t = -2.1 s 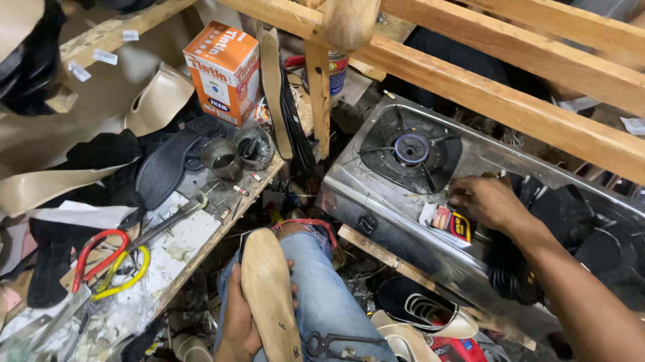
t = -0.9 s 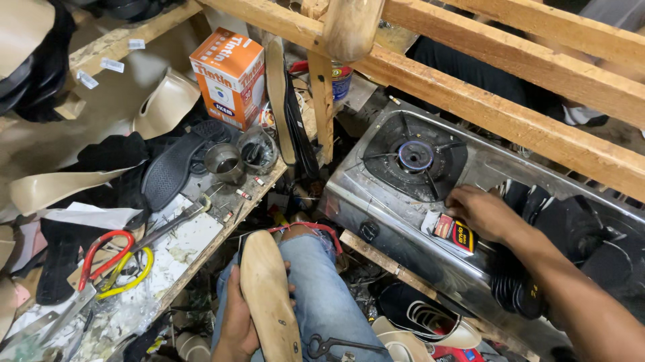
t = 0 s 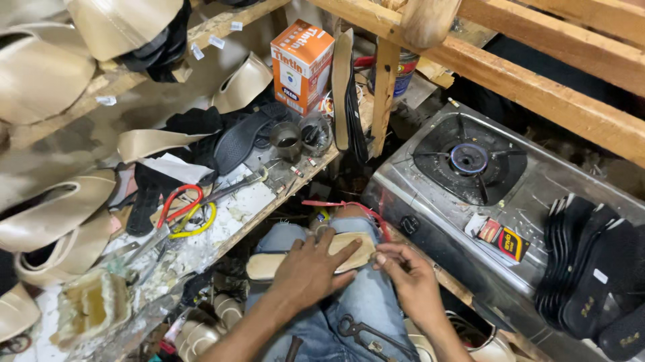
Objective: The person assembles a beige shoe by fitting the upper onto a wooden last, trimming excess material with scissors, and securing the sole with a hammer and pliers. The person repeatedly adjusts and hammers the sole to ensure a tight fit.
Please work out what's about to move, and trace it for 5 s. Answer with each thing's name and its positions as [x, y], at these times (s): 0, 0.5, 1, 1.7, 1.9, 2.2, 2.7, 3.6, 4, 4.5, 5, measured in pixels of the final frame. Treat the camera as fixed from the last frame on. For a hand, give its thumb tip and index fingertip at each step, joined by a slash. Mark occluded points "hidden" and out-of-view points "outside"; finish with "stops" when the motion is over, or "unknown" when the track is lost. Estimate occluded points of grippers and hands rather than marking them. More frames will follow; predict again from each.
wooden shoe last with black insole: [312, 257] [305, 269] [302, 270] [312, 265] [310, 266] [313, 266] [314, 268] [313, 266] [314, 265] [312, 262] [299, 242]
hammer with wooden handle: [293, 350] [293, 350] [293, 350] [293, 350] [364, 322] [387, 268] [400, 275] [389, 274] [396, 269] [383, 281] [308, 358]
left hand: [353, 276]/[358, 237] [353, 282]/[336, 234] [353, 281]/[338, 234] [352, 258]/[350, 249] [352, 259]/[349, 245] [353, 260]/[342, 233] [358, 263]/[358, 254] [352, 259]/[334, 241] [355, 257]/[337, 236] [356, 256]/[356, 234] [256, 207]/[307, 204]
right hand: [382, 259]/[379, 248] [358, 259]/[361, 252] [350, 252]/[358, 251] outside [369, 343]/[359, 315] [394, 293]/[392, 263] [399, 297]/[406, 268] [385, 296]/[384, 268] [391, 288]/[394, 264] [383, 299]/[393, 277] [343, 345]/[347, 287]

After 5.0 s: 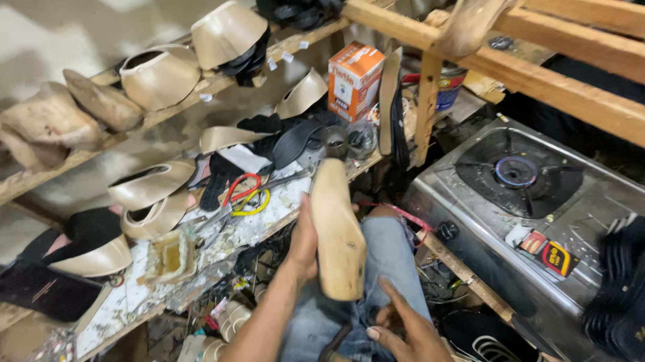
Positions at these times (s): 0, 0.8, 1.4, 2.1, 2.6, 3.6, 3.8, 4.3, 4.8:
wooden shoe last with black insole: [338, 231] [338, 267] [293, 291] [310, 284] [340, 267] [329, 267] [324, 266] [346, 276] [351, 282]
scissors with red and yellow handles: [228, 207] [228, 207] [235, 209] [341, 226] [384, 288] [401, 286] [403, 284] [416, 301] [413, 304]
left hand: [303, 195]/[348, 199] [318, 226]/[327, 218] [281, 276]/[282, 258] [297, 262]/[302, 250] [331, 244]/[342, 230] [338, 261]/[348, 249] [334, 257]/[338, 234] [357, 282]/[363, 276] [359, 284]/[375, 271]
right hand: [370, 336]/[378, 283] [359, 331]/[359, 279] [255, 206]/[244, 192] [348, 255]/[341, 216] [397, 301]/[392, 272] [420, 302]/[412, 285] [420, 312]/[410, 275] [438, 330]/[432, 309] [424, 324]/[419, 309]

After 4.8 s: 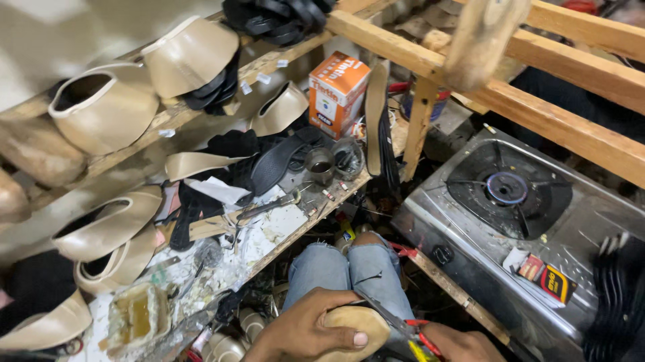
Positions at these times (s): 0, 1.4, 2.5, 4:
wooden shoe last with black insole: [351, 334] [343, 352] [259, 267] [235, 294]
scissors with red and yellow handles: [411, 334] [422, 320] [377, 310] [284, 243]
left hand: [360, 340]/[374, 317] [375, 342]/[370, 311] [298, 303]/[293, 269] [287, 318]/[270, 287]
right hand: [424, 353]/[417, 335] [404, 339]/[415, 324] [389, 324]/[375, 301] [310, 250]/[308, 234]

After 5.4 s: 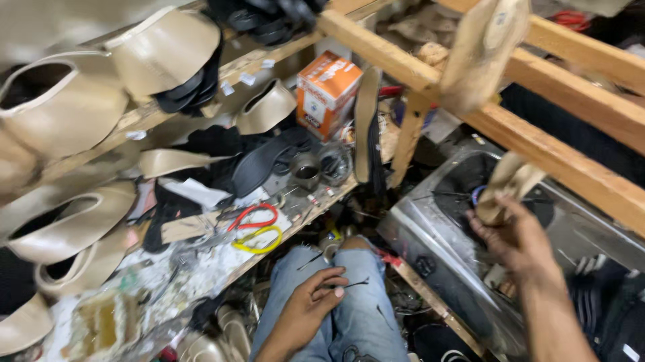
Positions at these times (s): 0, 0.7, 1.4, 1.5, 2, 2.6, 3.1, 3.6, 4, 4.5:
wooden shoe last with black insole: [509, 188] [354, 313] [337, 308] [332, 309] [318, 299] stops
beige shoe upper: [173, 161] [173, 161] [173, 161] [173, 161] [192, 158] [184, 166] [201, 151] [255, 173] [245, 178] [245, 153]
beige shoe upper: [73, 223] [73, 223] [73, 223] [73, 223] [73, 223] [73, 223] [73, 223] [73, 223] [73, 223] [86, 212]
white paper slip: [193, 192] [193, 192] [193, 192] [193, 192] [193, 192] [193, 192] [211, 195] [205, 211] [198, 230] [198, 230]
left hand: [341, 294]/[344, 272] [339, 295]/[354, 302] [294, 336]/[286, 294] [291, 333]/[284, 293] [192, 158]/[174, 125] [170, 166]/[125, 155] [204, 175]/[190, 165] [179, 163]/[191, 173] [167, 187]/[194, 170] [114, 213]/[87, 208]
right hand: [497, 192]/[493, 191] [394, 268]/[384, 256] [373, 289]/[381, 274] [369, 301]/[376, 278] [304, 228]/[301, 210] [205, 161]/[203, 153] [195, 148]/[199, 147] [298, 144]/[287, 137] [323, 181]/[320, 174] [282, 150]/[287, 132]

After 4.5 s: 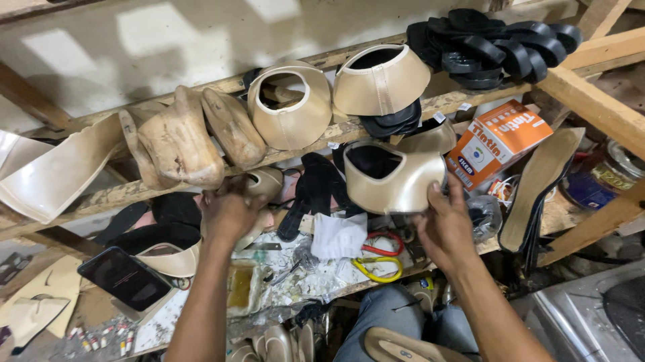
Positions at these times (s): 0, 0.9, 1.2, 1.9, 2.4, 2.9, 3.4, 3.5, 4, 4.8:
beige shoe upper: [395, 179] [346, 173] stops
beige shoe upper: [252, 187] [273, 185] [278, 213] [236, 202] [236, 202] [236, 202] [237, 202] [236, 200] [311, 184] [315, 186]
beige shoe upper: [425, 139] [425, 139] [410, 148] [406, 144] [399, 191] [440, 247] [402, 198] [392, 172] [385, 166] [385, 166]
beige shoe upper: [381, 80] [381, 80] [381, 80] [381, 80] [381, 80] [381, 80] [381, 80] [381, 80] [381, 80] [367, 79]
left hand: [266, 194]/[248, 183] [227, 218]/[224, 207] [235, 246]/[240, 238] [376, 218]/[378, 198] [391, 199]/[391, 185] [346, 218]/[360, 204] [243, 218]/[218, 178] [240, 213]/[216, 203] [268, 220]/[252, 196] [296, 177]/[279, 145]
right hand: [429, 186]/[435, 169] [424, 155]/[433, 121] [424, 156]/[431, 141] [391, 172]/[380, 151] [409, 262]/[400, 244] [502, 298]/[518, 270] [436, 229]/[454, 214] [409, 202]/[432, 170] [349, 250]/[349, 227] [354, 109]/[388, 35]

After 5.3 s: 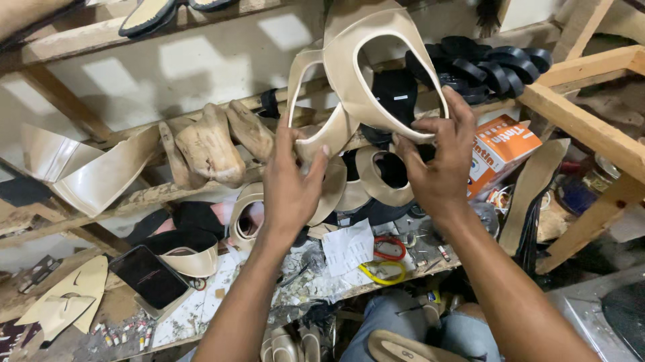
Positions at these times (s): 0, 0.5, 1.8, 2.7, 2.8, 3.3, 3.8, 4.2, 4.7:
wooden shoe last with black insole: [418, 350] [418, 350] [418, 350] [418, 350] [418, 350] outside outside outside outside
beige shoe upper: [321, 101] [333, 106] [319, 108] [307, 106] stops
beige shoe upper: [381, 65] [457, 87] [431, 130] [511, 316] [613, 339] outside outside outside outside
left hand: [324, 149]/[298, 128] [317, 200]/[295, 191] [319, 139]/[303, 104] [427, 255]/[434, 241] [439, 297]/[447, 280] outside/[388, 330] [369, 344]/[381, 316] [373, 341]/[382, 319] [403, 323]/[408, 308]
right hand: [401, 137]/[421, 124] [451, 157]/[489, 152] [454, 208]/[510, 185] outside outside outside outside outside outside

